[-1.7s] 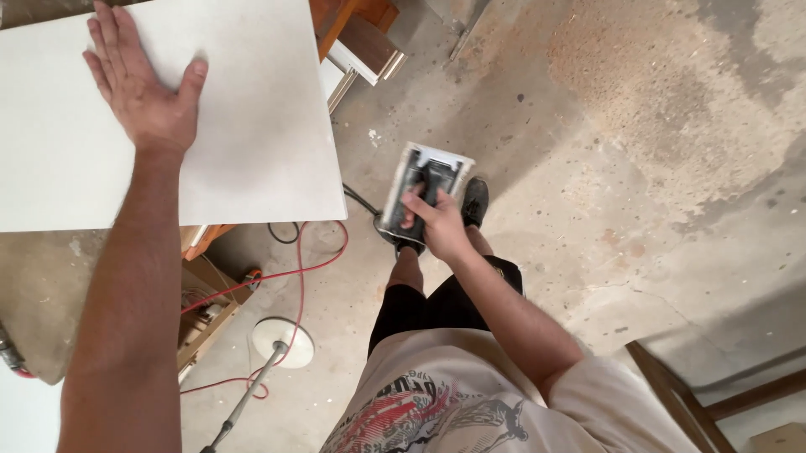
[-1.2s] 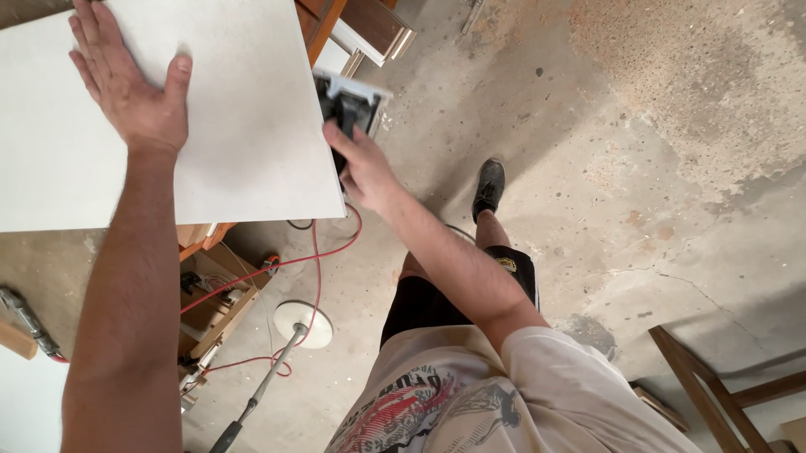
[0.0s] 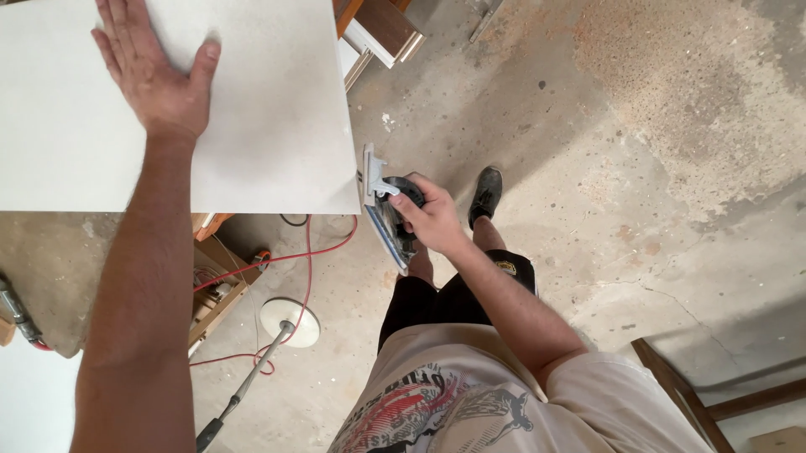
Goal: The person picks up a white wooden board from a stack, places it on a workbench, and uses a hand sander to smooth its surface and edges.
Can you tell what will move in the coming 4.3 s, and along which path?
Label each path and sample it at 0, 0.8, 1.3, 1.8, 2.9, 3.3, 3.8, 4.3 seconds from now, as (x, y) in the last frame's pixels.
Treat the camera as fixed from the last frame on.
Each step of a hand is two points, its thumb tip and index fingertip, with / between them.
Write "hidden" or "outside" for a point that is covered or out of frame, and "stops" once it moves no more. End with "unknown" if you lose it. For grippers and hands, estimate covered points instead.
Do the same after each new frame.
long white wooden board: (126, 101) (115, 109) (121, 107) (129, 106) (111, 110) (119, 109) (91, 119) (114, 107)
hand sander with black handle: (390, 208) (378, 186) (379, 178) (381, 225) (440, 213) (384, 173) outside (408, 204)
right hand: (394, 198)/(395, 200) (381, 170)/(379, 163) (379, 157)/(377, 149) (383, 203)/(383, 206) (419, 211)/(426, 218) (360, 178)/(363, 178) outside (376, 214)/(402, 223)

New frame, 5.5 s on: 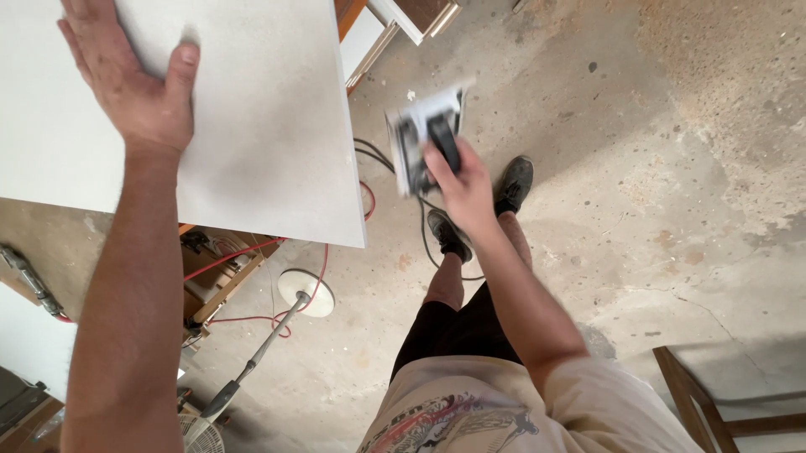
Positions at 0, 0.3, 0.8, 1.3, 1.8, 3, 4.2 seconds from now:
long white wooden board: (132, 107) (110, 109) (73, 124) (19, 171) outside outside outside
hand sander with black handle: (428, 142) (402, 249) (346, 30) (513, 265) (436, 345) (357, 215) hidden
left hand: (185, 47)/outside (194, 49)/outside (200, 53)/outside (206, 67)/(124, 33) (173, 210)/(147, 199) outside outside
right hand: (426, 157)/(422, 151) (419, 235)/(401, 247) outside/(343, 30) (504, 255)/(509, 258) (422, 337)/(435, 338) (343, 206)/(368, 219) outside

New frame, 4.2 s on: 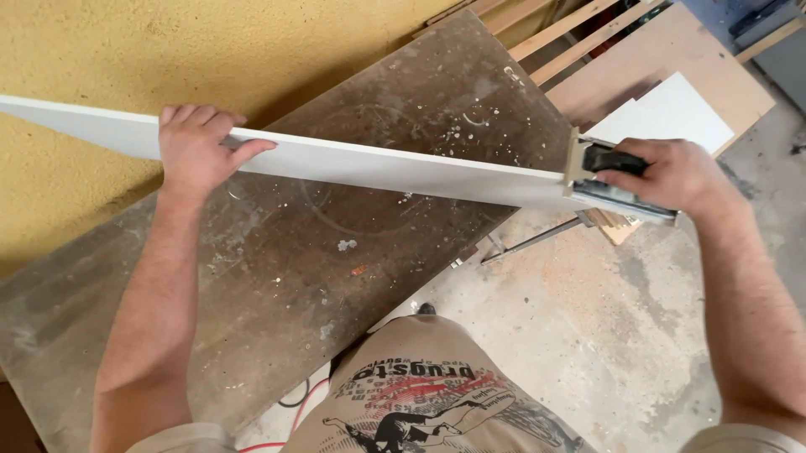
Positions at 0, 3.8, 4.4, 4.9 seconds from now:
long white wooden board: (321, 161) (404, 169) (411, 169) (413, 162)
hand sander with black handle: (617, 176) (765, 232) (674, 160) (656, 151)
left hand: (276, 147)/(237, 122) (363, 164)/(332, 154) (412, 168)/(376, 164) (425, 162)/(381, 159)
right hand: (602, 178)/(603, 174) (775, 238)/(783, 230) (667, 170)/(667, 151) (648, 156)/(641, 143)

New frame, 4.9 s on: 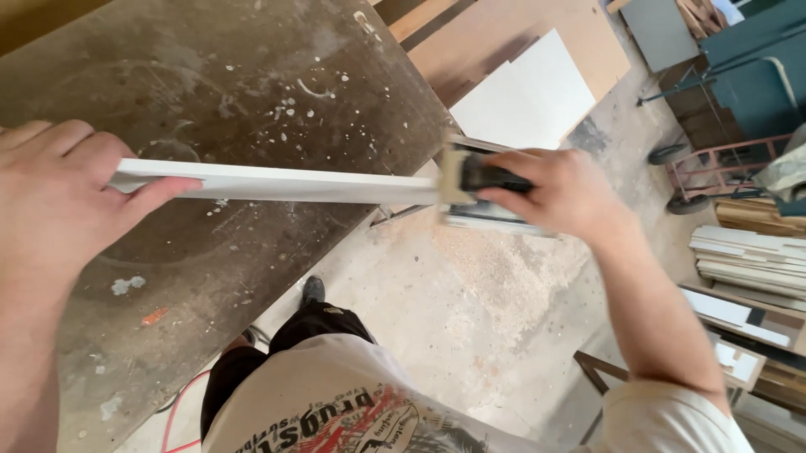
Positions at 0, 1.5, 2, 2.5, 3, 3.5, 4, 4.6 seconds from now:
long white wooden board: (176, 180) outside outside outside outside outside outside outside
hand sander with black handle: (494, 184) (235, 165) outside outside outside outside outside outside
left hand: (197, 178)/(109, 180) outside outside outside outside outside outside outside
right hand: (483, 192)/(478, 168) (210, 162)/(220, 135) outside outside outside outside outside outside

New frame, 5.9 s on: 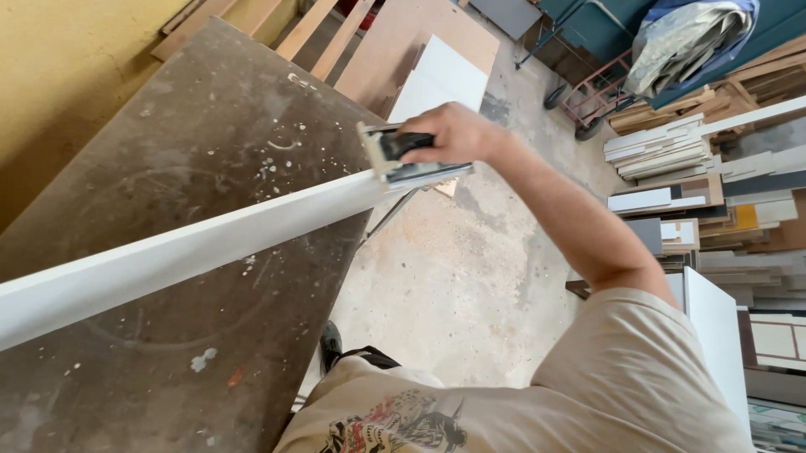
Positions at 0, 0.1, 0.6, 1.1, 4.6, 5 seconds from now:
long white wooden board: (151, 264) (177, 252) (123, 275) (71, 298) (241, 376) (254, 328)
hand sander with black handle: (409, 152) (444, 148) (469, 237) (265, 361) hidden outside
left hand: (51, 219)/(46, 191) (73, 234)/(66, 206) unknown
right hand: (402, 170)/(399, 152) (441, 158)/(436, 140) (464, 238)/(464, 227) (266, 397)/(249, 381) (347, 133)/(364, 111) (334, 130)/(350, 112)

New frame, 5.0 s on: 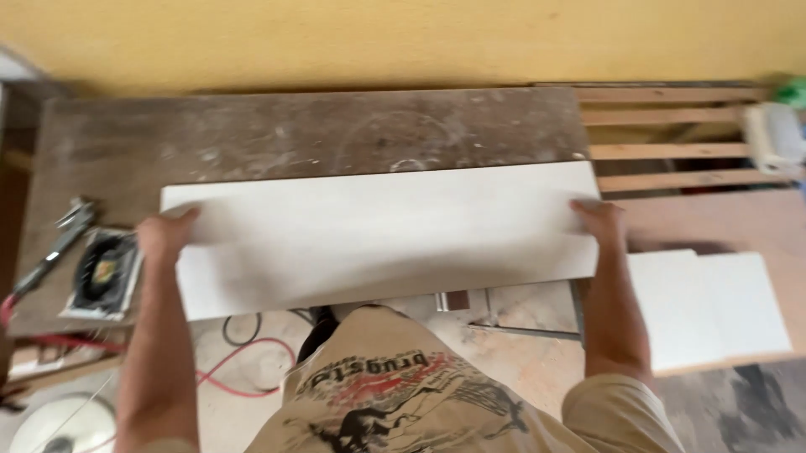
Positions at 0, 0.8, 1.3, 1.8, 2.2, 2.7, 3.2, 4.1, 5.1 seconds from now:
long white wooden board: (384, 237) (401, 233) (378, 227) stops
hand sander with black handle: (105, 273) (105, 273) (107, 267) (183, 229) (357, 277) (439, 271) (525, 260) (556, 254) (429, 216)
left hand: (198, 209)/(167, 231) (201, 222)/(165, 221) (96, 268)/(70, 265) (177, 235)/(177, 222) (301, 284)/(318, 259) (351, 224)/(354, 200) (352, 215)/(357, 197) stops
right hand: (570, 204)/(596, 209) (572, 193)/(594, 217) (491, 253)/(496, 247) (274, 276)/(272, 258) (330, 270)/(338, 277) (448, 259)/(438, 264) (544, 252)/(526, 254) (579, 244)/(568, 253) (432, 203)/(436, 206)

